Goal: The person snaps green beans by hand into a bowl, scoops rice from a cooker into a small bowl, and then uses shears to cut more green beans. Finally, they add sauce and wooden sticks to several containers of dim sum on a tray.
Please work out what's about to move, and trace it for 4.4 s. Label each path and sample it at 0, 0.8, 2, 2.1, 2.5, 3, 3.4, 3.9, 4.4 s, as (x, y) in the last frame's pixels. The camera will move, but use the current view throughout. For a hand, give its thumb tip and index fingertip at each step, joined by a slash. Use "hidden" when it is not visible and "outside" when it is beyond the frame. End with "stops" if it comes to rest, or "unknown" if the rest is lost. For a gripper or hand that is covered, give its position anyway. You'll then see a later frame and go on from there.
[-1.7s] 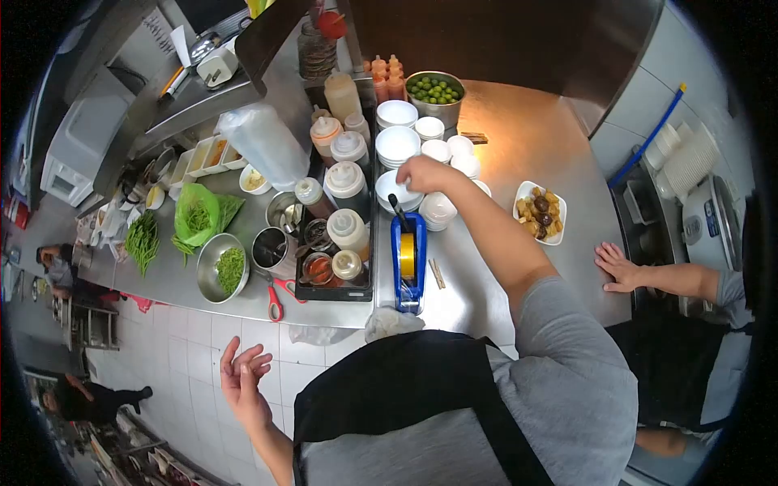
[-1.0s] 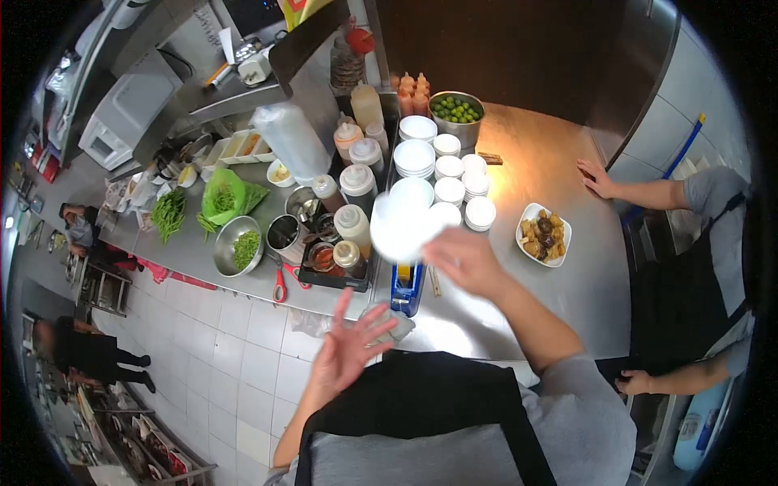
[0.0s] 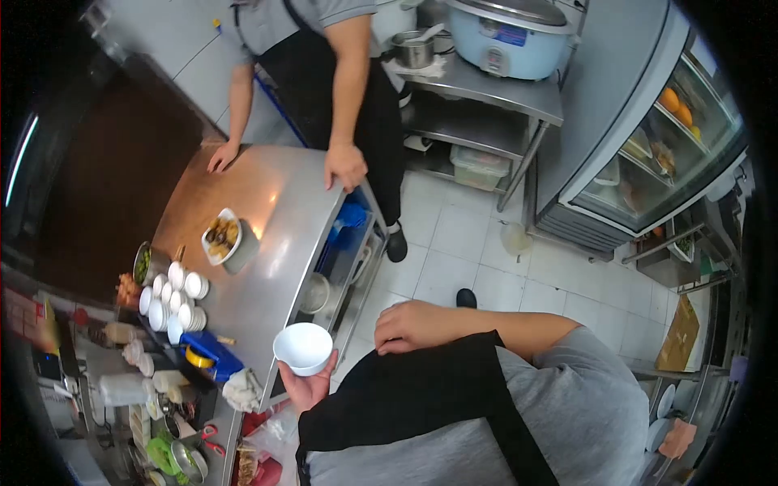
small white bowl: (303, 349) (422, 105) (342, 54) (346, 52) (352, 56) (332, 30) outside outside outside
white plastic rice paddle: (421, 38) (421, 38) (421, 38) (421, 38) (421, 38) (421, 38) (411, 30) outside outside
left hand: (277, 362)/(291, 338) (400, 96)/(415, 103) (327, 51)/(333, 56) (331, 48)/(336, 55) (338, 53)/(341, 59) (316, 27)/(319, 30) outside outside outside
right hand: (387, 353)/(385, 347) (538, 113)/(529, 101) outside outside outside outside (420, 25)/(420, 27) outside outside

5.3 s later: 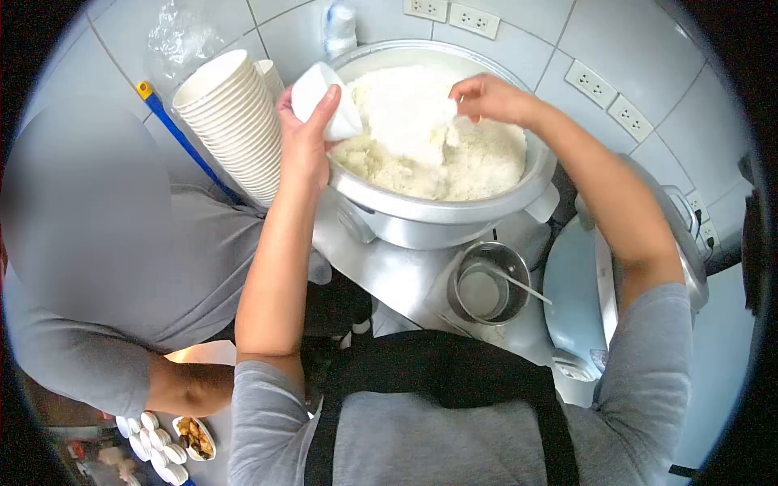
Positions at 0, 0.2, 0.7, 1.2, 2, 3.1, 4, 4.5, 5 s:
small white bowl: (326, 103) (410, 95) (403, 72) (385, 81) (322, 484) (379, 375) (296, 111) (296, 117) (310, 107)
white plastic rice paddle: (440, 115) (439, 53) (427, 32) (427, 55) outside (537, 95) (393, 98) (415, 125) (437, 153)
left hand: (338, 88)/(309, 87) (372, 57)/(399, 66) (347, 42)/(392, 47) (322, 62)/(398, 58) outside/(288, 465) (327, 431)/(351, 337) (269, 136)/(269, 96) (271, 140)/(274, 102) (284, 113)/(290, 88)
right hand: (455, 112)/(457, 112) (465, 54)/(469, 57) (489, 44)/(469, 31) (479, 88)/(465, 67) (351, 485)/outside (547, 92)/(530, 44) (411, 79)/(414, 85) (397, 142)/(405, 145) (451, 146)/(450, 148)

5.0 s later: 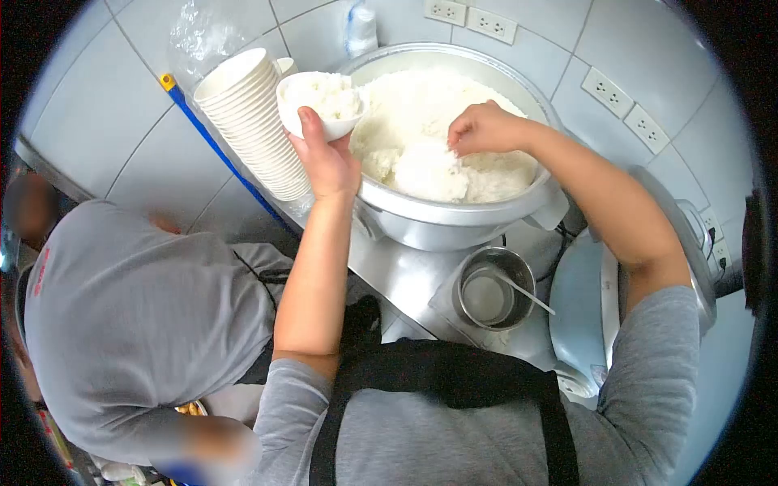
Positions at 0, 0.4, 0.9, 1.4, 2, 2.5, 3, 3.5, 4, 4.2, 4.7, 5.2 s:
small white bowl: (321, 107) (445, 86) (443, 78) (420, 88) (414, 102) (422, 105) (406, 101) (481, 189) outside outside outside outside
white plastic rice paddle: (445, 156) (484, 41) (485, 27) (544, 49) (610, 242) (455, 73) (494, 60) (542, 215) outside outside outside outside
left hand: (294, 113)/(305, 89) (388, 52)/(446, 62) (395, 45)/(444, 55) (377, 74)/(412, 72) (376, 77)/(410, 75) (374, 64)/(432, 76) (359, 86)/(401, 76) (448, 202)/(439, 146) outside/(436, 475) outside outside outside
right hand: (459, 150)/(459, 151) (528, 54)/(512, 41) (551, 68)/(523, 44) (545, 107)/(545, 79) (599, 306)/(610, 270) (502, 132)/(489, 90) (515, 103)/(508, 68) (577, 259)/(562, 199) outside outside outside outside

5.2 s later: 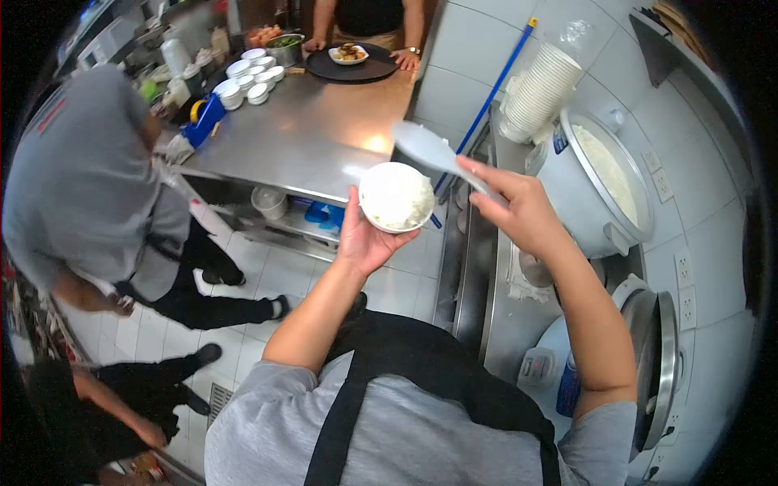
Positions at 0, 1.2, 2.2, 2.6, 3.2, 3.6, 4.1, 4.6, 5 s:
small white bowl: (395, 198) (517, 167) (579, 155) (592, 157) (588, 106) (540, 98) (445, 151) (362, 146) (270, 166)
steel rice cooker lid: (663, 368) (663, 368) (663, 368) (663, 368) (663, 368) (663, 368) (657, 376) (681, 247) (613, 177)
white plastic rice paddle: (440, 157) (542, 159) (604, 142) (627, 202) (297, 402) (571, 258) (561, 257) stops
left hand: (348, 187)/(396, 181) (523, 108)/(544, 130) (587, 89)/(602, 114) (596, 96)/(610, 120) (588, 79)/(603, 102) (559, 75)/(575, 90) (474, 99)/(496, 114) (357, 104)/(378, 108) (263, 133)/(284, 125)
right hand: (477, 198)/(463, 159) (569, 170)/(572, 146) (606, 130)/(614, 117) (593, 157)/(616, 161) (382, 408)/(398, 379) (585, 243)/(589, 246) (679, 373)/(687, 361) (706, 236)/(708, 226) (638, 156)/(642, 151)

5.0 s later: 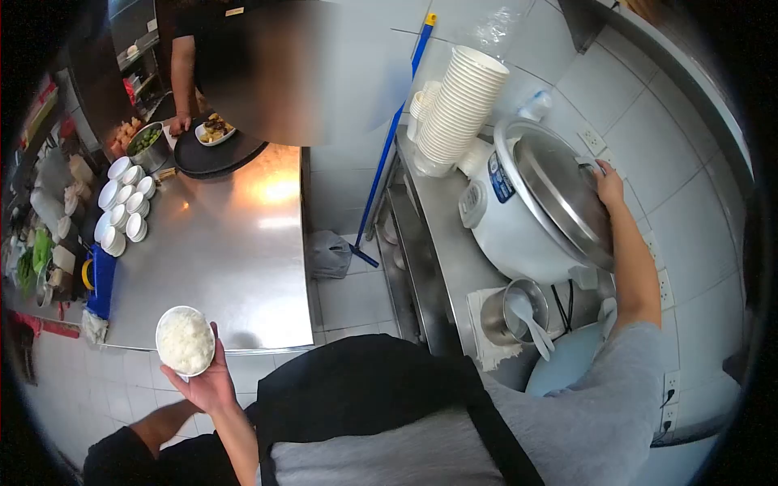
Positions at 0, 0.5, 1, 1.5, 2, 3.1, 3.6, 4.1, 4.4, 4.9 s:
small white bowl: (186, 341) (204, 295) (256, 278) (262, 298) (213, 185) stops
steel rice cooker lid: (566, 198) (555, 183) (560, 177) stops
left hand: (162, 364)/(175, 329) (188, 295)/(207, 265) (190, 298)/(229, 261) (207, 334)/(218, 329) (284, 443)/(277, 445) (227, 482)/(227, 484) (163, 457)/(165, 459) (28, 331)/(22, 317) (24, 315)/(21, 306) unknown
right hand: (594, 168)/(597, 159) (585, 157)/(588, 148) (317, 268)/(253, 210) (257, 314)/(218, 273) (240, 329)/(239, 326) unknown

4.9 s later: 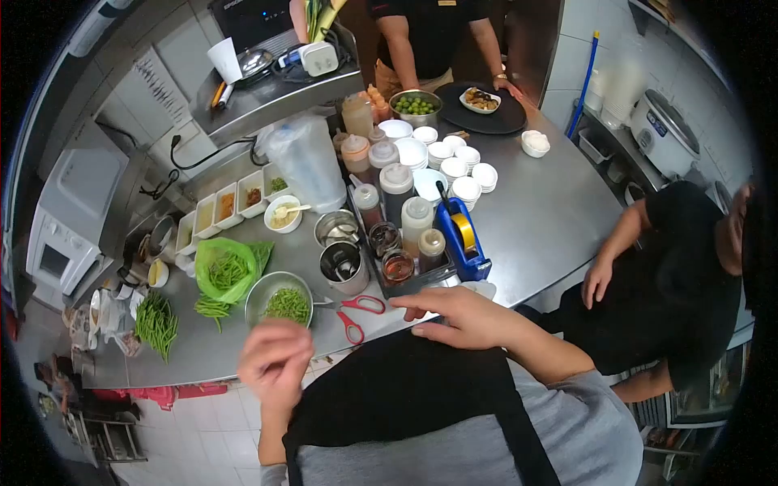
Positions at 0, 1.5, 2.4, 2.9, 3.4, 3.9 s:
left hand: (315, 344)/(303, 337) (75, 151)/(67, 123) (240, 364)/(235, 357) (240, 371)/(235, 365) (237, 358)/(227, 356) (242, 353)/(229, 347)
right hand: (419, 331)/(392, 299) (339, 348)/(323, 320) (272, 376)/(252, 361) (273, 378)/(251, 362) (280, 377)/(256, 361) (281, 395)/(251, 371)

